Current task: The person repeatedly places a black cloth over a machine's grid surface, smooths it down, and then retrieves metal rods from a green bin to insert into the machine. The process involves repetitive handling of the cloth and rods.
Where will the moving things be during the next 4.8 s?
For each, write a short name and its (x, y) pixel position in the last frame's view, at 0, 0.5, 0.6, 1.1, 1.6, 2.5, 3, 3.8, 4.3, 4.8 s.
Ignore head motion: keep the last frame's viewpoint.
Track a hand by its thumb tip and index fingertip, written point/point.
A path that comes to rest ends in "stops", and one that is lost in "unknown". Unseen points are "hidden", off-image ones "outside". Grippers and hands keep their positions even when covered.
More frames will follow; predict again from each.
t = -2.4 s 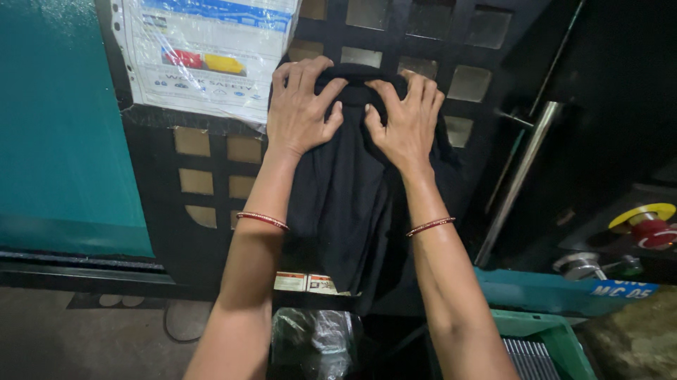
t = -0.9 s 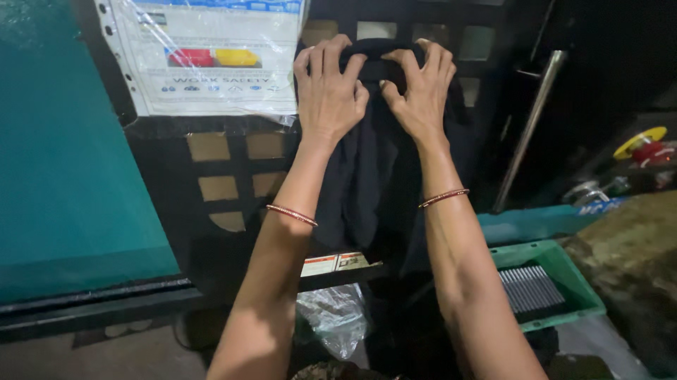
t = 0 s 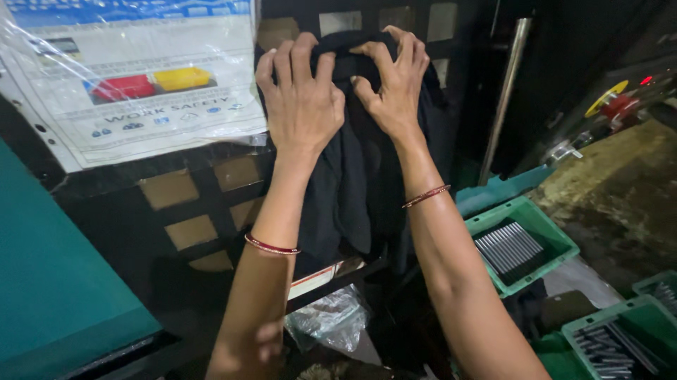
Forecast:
black cloth: (360, 158) (356, 159) (356, 159) (352, 162) (351, 160) (351, 164) (352, 166) (360, 150) (332, 166) (319, 173)
left hand: (331, 84)/(327, 57) (326, 86)/(322, 57) (327, 87)/(322, 58) (326, 91)/(324, 60) (328, 91)/(323, 62) (328, 93)/(324, 63) (327, 93)/(323, 64) (314, 97)/(312, 70) unknown
right hand: (355, 83)/(363, 52) (352, 83)/(357, 50) (351, 84)/(356, 51) (351, 87)/(360, 56) (351, 86)/(359, 56) (350, 89)/(358, 58) (350, 90)/(358, 58) (369, 130)/(370, 97) (591, 324)/(593, 305) (616, 334)/(633, 335)

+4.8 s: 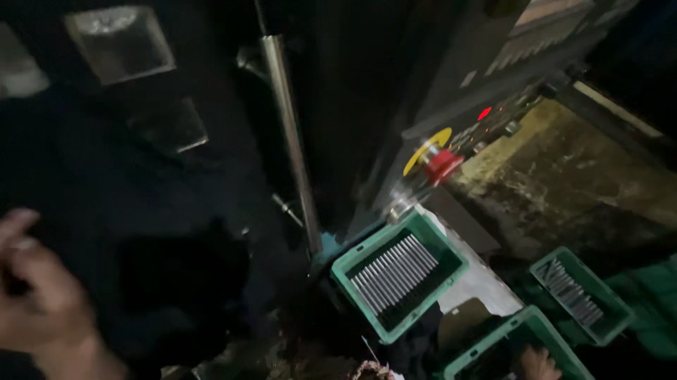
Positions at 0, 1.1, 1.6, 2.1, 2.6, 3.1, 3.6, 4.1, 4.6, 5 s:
black sliding machine door with grid windows and steel handle: (137, 158) (281, 261) (185, 321) outside outside outside hidden hidden hidden hidden
short steel rod: hidden outside outside (357, 367) (175, 357) outside outside outside outside outside
right hand: (514, 344)/(530, 339) outside outside (369, 365)/(365, 350) (205, 336)/(219, 295) (11, 243)/(10, 192) outside outside outside outside

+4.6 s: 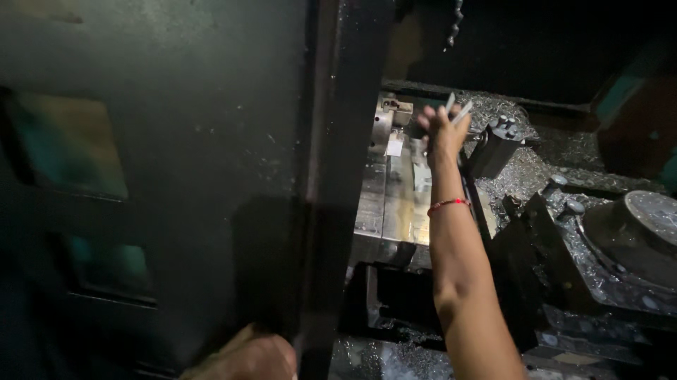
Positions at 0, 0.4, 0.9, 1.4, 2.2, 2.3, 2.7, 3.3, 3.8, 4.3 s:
black sliding machine door with grid windows and steel handle: (159, 190) (162, 205) (155, 208) (150, 200) (164, 208) (164, 206) (166, 208) (121, 219) (25, 324) (248, 346)
short steel rod: (460, 114) (430, 92) (456, 91) (440, 122) (410, 128) (411, 128) (411, 129) (418, 150) (418, 150) hidden
short steel rod: (449, 106) (424, 90) (450, 89) (429, 146) (417, 142) (418, 143) (417, 144) (453, 140) (415, 360) outside
left hand: (306, 374)/(288, 377) outside outside (268, 339)/(248, 374) (286, 375)/(287, 378) (290, 372)/(288, 375) (306, 365)/(299, 366) outside outside outside
right hand: (439, 109)/(448, 107) (414, 99)/(431, 86) (438, 102)/(456, 77) (445, 115)/(468, 111) (401, 129)/(425, 118) (401, 130)/(423, 119) (403, 131)/(429, 118) (429, 133)/(456, 120) outside/(401, 364) outside

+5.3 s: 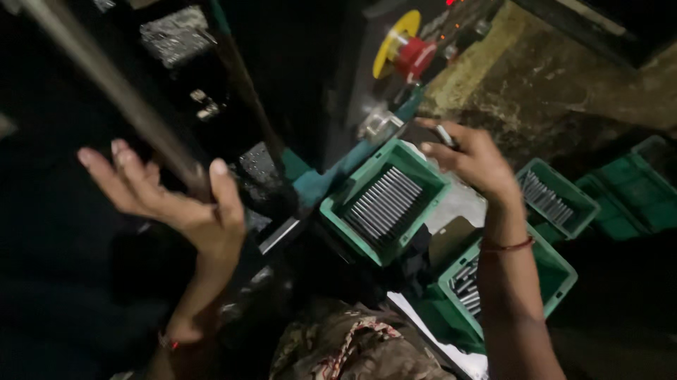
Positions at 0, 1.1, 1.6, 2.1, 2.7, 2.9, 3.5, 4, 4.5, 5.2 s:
black cloth: (64, 264) (64, 264) (64, 264) (107, 230) (157, 148) (171, 137) (195, 129) (189, 124) (194, 124) (199, 121)
black sliding machine door with grid windows and steel handle: (74, 190) (71, 213) stops
short steel rod: (445, 136) (374, 218) (355, 235) hidden hidden hidden hidden hidden hidden hidden
right hand: (432, 151)/(426, 122) (382, 227)/(377, 214) (376, 240)/(372, 236) (377, 226)/(358, 216) (47, 106)/outside (3, 60)/outside outside outside outside outside

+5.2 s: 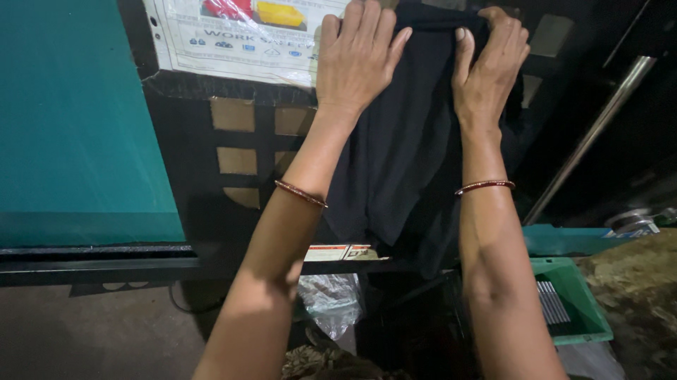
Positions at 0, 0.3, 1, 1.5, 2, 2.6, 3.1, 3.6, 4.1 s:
left hand: (408, 26)/(380, 18) (408, 28)/(380, 18) (412, 25)/(383, 17) (409, 27)/(383, 16) (404, 24)/(384, 11) (402, 30)/(383, 7) (407, 31)/(386, 10) (412, 36)/(390, 16) (408, 42)/(388, 17)
right hand: (464, 32)/(482, 17) (465, 34)/(484, 16) (467, 28)/(487, 11) (466, 27)/(488, 9) (427, 69)/(471, 23) (413, 108)/(454, 70) (412, 145)/(440, 116) (385, 250)/(403, 214) (495, 125)/(464, 108)

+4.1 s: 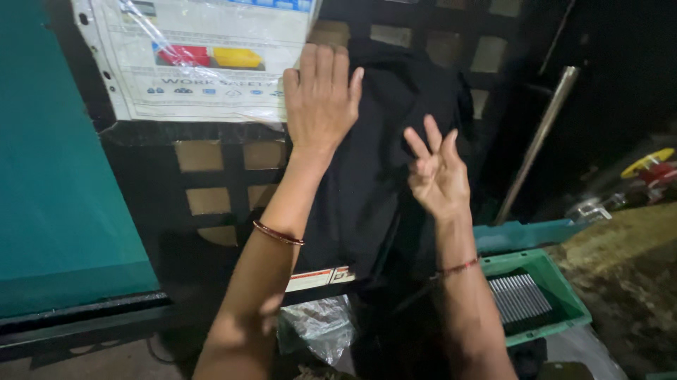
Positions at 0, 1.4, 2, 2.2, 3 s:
black cloth: (381, 164) (384, 160) (393, 152) (390, 152) (404, 153)
left hand: (360, 68)/(338, 47) (357, 66)/(337, 45) (387, 68)/(372, 48) (383, 52)/(367, 50) (372, 67)/(360, 44)
right hand: (455, 133)/(423, 120) (417, 42)/(431, 29) (404, 49)/(424, 23) (411, 61)/(411, 44) (416, 72)/(417, 65)

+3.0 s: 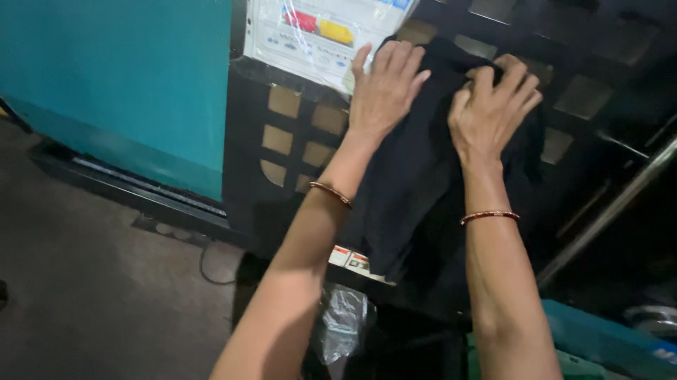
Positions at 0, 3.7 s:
black cloth: (434, 169) (438, 192)
left hand: (425, 73)/(417, 48) (394, 257)/(396, 248)

